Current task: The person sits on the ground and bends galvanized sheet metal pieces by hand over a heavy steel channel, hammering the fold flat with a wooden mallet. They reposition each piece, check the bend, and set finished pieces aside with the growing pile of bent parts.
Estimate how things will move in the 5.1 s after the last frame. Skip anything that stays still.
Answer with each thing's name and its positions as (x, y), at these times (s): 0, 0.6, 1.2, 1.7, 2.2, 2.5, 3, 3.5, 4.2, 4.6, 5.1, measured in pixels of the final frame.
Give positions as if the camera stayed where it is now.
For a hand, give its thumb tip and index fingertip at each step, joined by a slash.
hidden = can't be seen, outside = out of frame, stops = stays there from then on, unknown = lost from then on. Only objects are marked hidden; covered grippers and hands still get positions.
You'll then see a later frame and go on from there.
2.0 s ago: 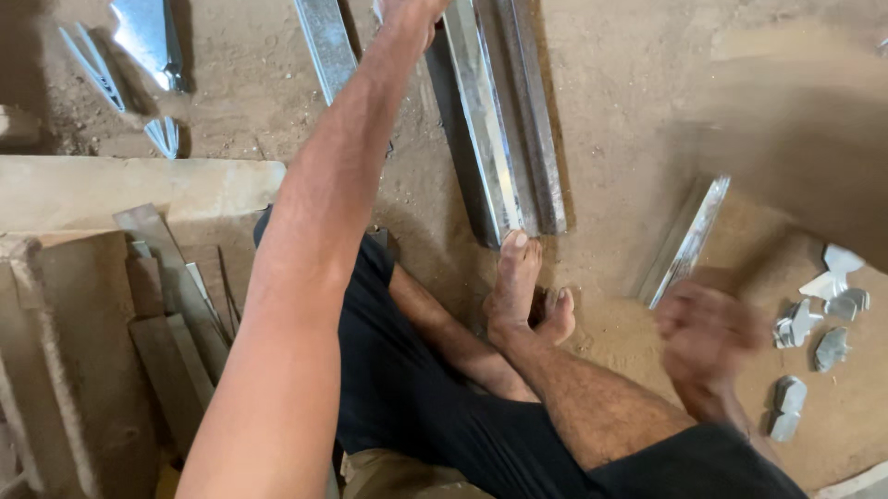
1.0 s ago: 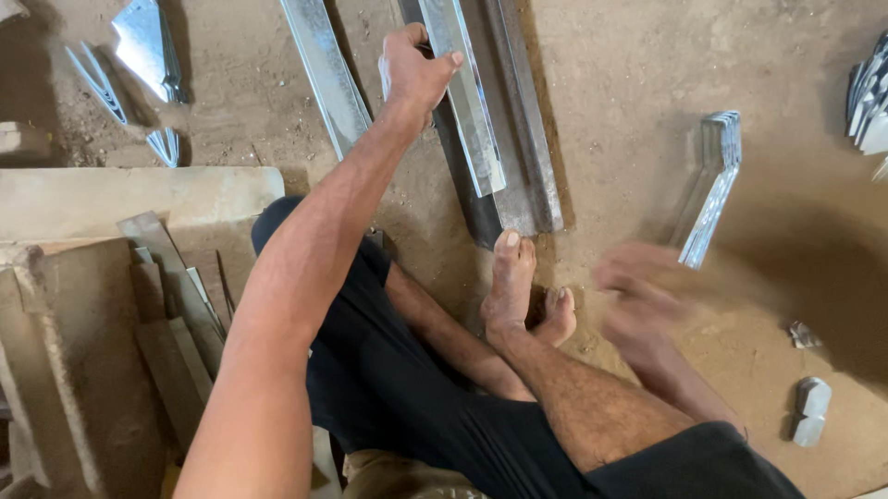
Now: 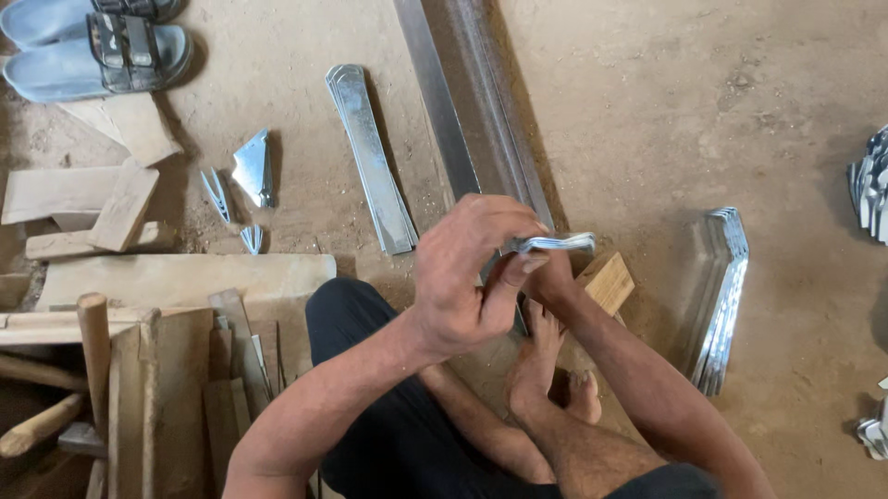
wooden mallet: (605, 287) (605, 287) (583, 293) (622, 268) (519, 174) (524, 171) (570, 211) (523, 168) (704, 190) (542, 168) (593, 162)
folded galvanized metal strips: (548, 247) (535, 231) (301, 243) (366, 221) (373, 222) (372, 220) (372, 221) (373, 219) (374, 219) (375, 218) (362, 220)
left hand: (529, 253)/(524, 232) (530, 221)/(531, 206) (412, 226)/(414, 218) (435, 202)/(450, 188) (446, 201)/(461, 180) (446, 199)/(461, 179) (449, 196)/(463, 178) (446, 195)/(462, 176) (449, 197)/(464, 176) (448, 195)/(462, 175) (449, 197)/(470, 181)
right hand: (505, 258)/(509, 247) (500, 230)/(501, 224) (602, 306)/(618, 291) (619, 317)/(624, 312) (559, 251)/(537, 252) (555, 253)/(537, 254) (560, 281)/(565, 273) (585, 259)/(590, 258) (589, 257)/(585, 266) (608, 245)/(588, 262) (590, 247)/(600, 254)

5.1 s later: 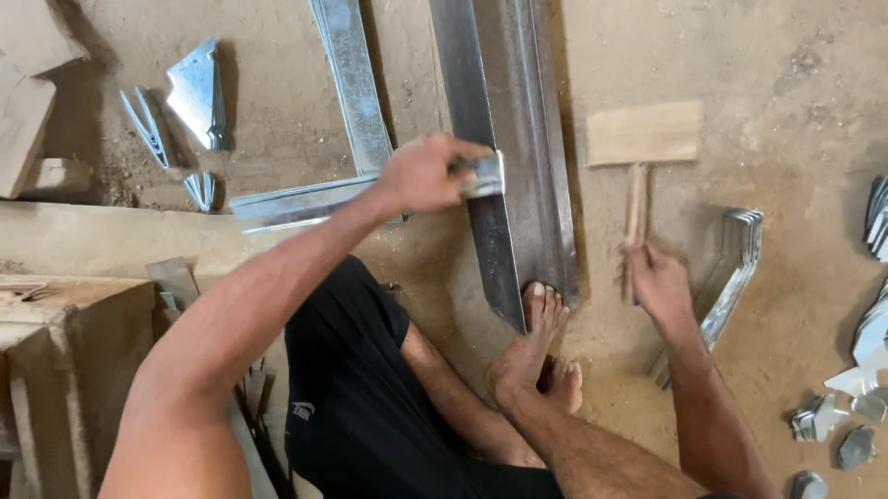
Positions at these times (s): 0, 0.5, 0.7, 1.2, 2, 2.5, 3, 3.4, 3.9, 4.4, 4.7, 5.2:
wooden mallet: (642, 144) (646, 158) (646, 158) (646, 158) (581, 162) (673, 228) (551, 96) (581, 141) (557, 160) (607, 161) (645, 163) (645, 163)
folded galvanized metal strips: (361, 195) (418, 290) (451, 227) (453, 177) (445, 180) (445, 182) (448, 179) (445, 178) (421, 192) (420, 188) (520, 167) (716, 320)
left hand: (473, 180)/(501, 159) (511, 288)/(521, 284) (463, 222)/(482, 202) (461, 179)/(479, 154) (464, 181)/(483, 155) (460, 182)/(480, 158) (461, 180)/(478, 160) (459, 181)/(478, 162) (398, 198)/(415, 182) (401, 199)/(417, 186) (483, 181)/(497, 179) (461, 171)/(464, 160)
right hand: (617, 244)/(623, 249) (561, 269)/(556, 270) (564, 187)/(558, 194) (597, 148)/(591, 144) (589, 294)/(602, 279) (591, 293)/(598, 284) (581, 241)/(607, 252) (590, 231)/(594, 253) (566, 272)/(572, 290) (598, 262)/(606, 273) (601, 259)/(619, 204) (726, 267)/(740, 267)

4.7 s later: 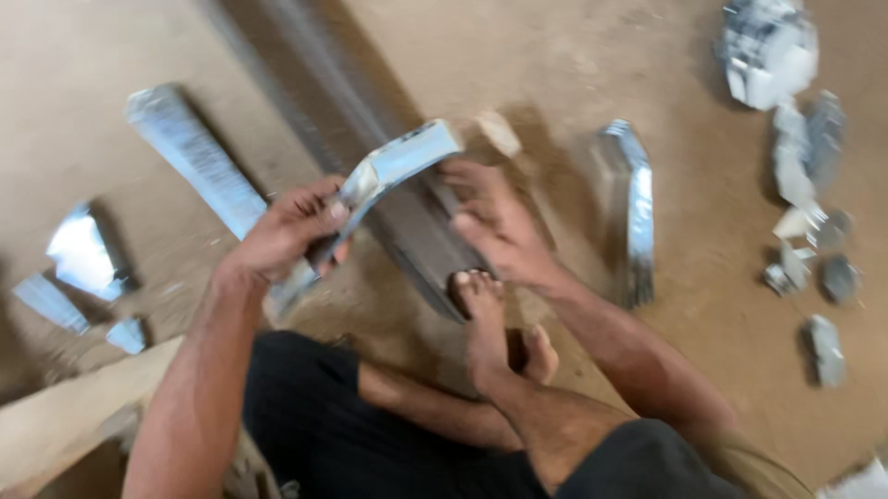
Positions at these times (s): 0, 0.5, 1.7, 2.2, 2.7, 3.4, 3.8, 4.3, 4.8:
folded galvanized metal strips: (361, 187) (636, 228) hidden hidden hidden hidden hidden hidden hidden
bundle of flat galvanized strips: (205, 169) (205, 169) (221, 171) (222, 180) (223, 184) (305, 355) (362, 352) (338, 293) (337, 185)
left hand: (341, 213)/(359, 204) (331, 211)/(331, 201) (256, 178)/(202, 184) (268, 186)/(200, 190) (269, 207)/(215, 192) (292, 414)/(289, 303) (334, 340)/(415, 318) (340, 304)/(290, 237) (355, 218)/(304, 189)
right hand: (463, 230)/(459, 178) (619, 179)/(631, 174) (534, 233)/(543, 215) (527, 243)/(534, 226) (496, 249)/(501, 233) (410, 334)/(398, 321) (427, 284)/(415, 280) (421, 295)/(423, 284) (418, 286)/(420, 272)

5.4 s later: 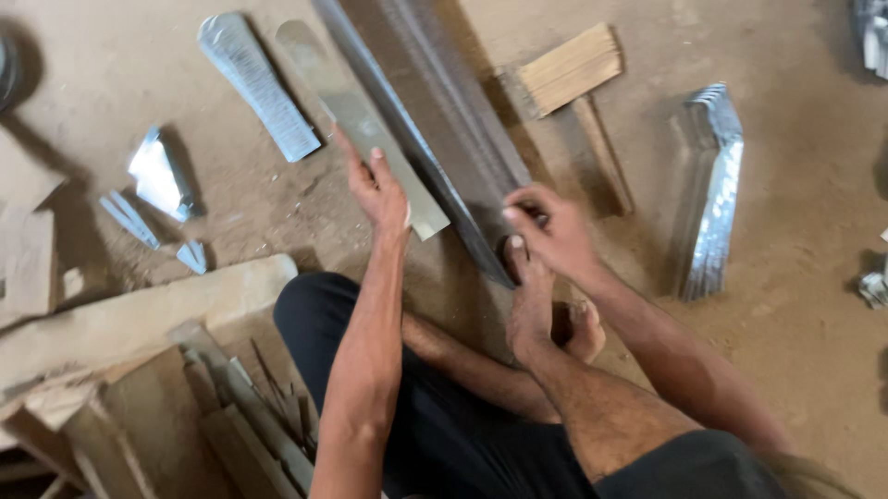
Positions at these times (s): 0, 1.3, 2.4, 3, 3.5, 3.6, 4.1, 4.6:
bundle of flat galvanized strips: (361, 128) (406, 124) (422, 149) (407, 167) (417, 161) (420, 161) (426, 171) (423, 169)
left hand: (380, 150)/(335, 121) (448, 213)/(413, 165) (437, 160)/(382, 119) (426, 190)/(388, 106) (434, 191)/(400, 108) (436, 191)/(402, 108) (431, 190)/(404, 107) (428, 188)/(403, 106)
right hand: (503, 214)/(503, 205) (474, 213)/(479, 211) (473, 242)/(467, 233) (457, 290)/(448, 240) (461, 297)/(451, 236) stops

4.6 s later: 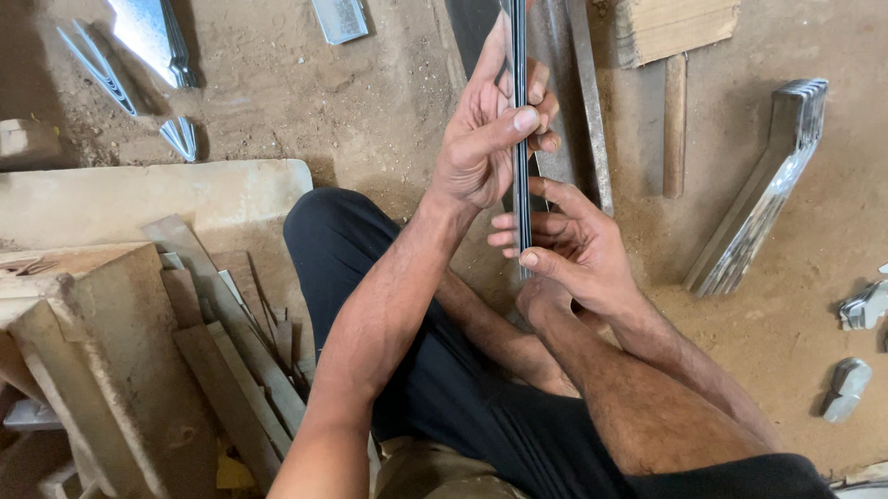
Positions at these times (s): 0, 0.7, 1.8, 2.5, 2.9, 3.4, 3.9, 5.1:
bundle of flat galvanized strips: (519, 94) (527, 97) (527, 73) (486, 35) (520, 46) (522, 51) (518, 66) (519, 82)
single flat galvanized strip: hidden hidden hidden (633, 25) (566, 36) hidden hidden hidden
left hand: (532, 120)/(515, 4) (543, 127)/(512, 3) (540, 121)/outside (503, 49)/outside (490, 46)/outside (519, 61)/(477, 4) (560, 94)/(481, 1) (545, 112)/outside
right hand: (523, 253)/(523, 181) (526, 251)/(526, 184) (536, 231)/(534, 188) (611, 186)/(607, 167) (572, 194)/(569, 170) (553, 199)/(552, 165) (537, 219)/(551, 169) (523, 243)/(530, 185)

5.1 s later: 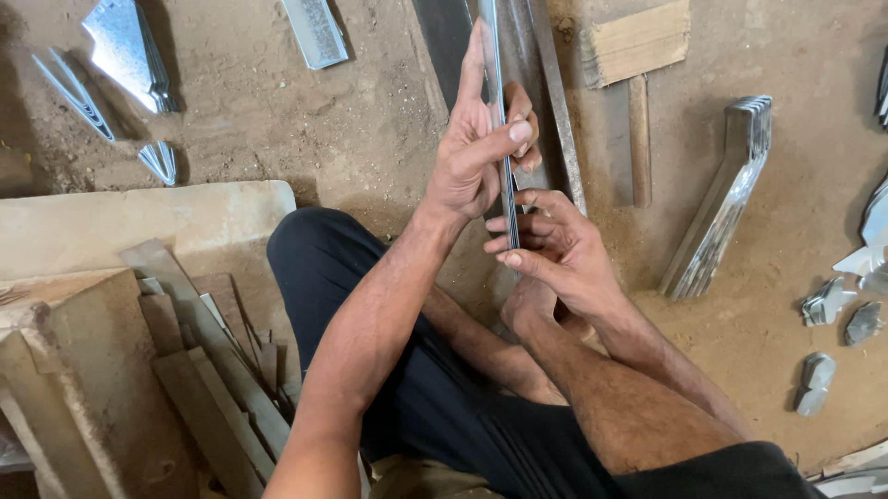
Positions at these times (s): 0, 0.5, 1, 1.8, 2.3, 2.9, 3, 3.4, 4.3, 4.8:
bundle of flat galvanized strips: (498, 104) (497, 101) outside (475, 241) (460, 248) (454, 264) (450, 260) (438, 266) (477, 77) (459, 94)
left hand: (524, 131)/(477, 26) (525, 135)/(476, 32) (554, 151)/(446, 61) (572, 311)/(578, 255) (550, 294)/(552, 245) (558, 319)/(572, 255) (560, 314)/(568, 255) (535, 305)/(547, 275) (485, 133)/(444, 71) (465, 128)/(425, 77)
right hand: (509, 255)/(512, 199) (508, 260)/(512, 202) (515, 226)/(517, 195) (512, 208)/(516, 198) (501, 216)/(503, 204) (501, 210)/(502, 196) (504, 211)/(500, 198) (503, 217)/(508, 209) (500, 241)/(506, 226) (489, 232)/(490, 215)

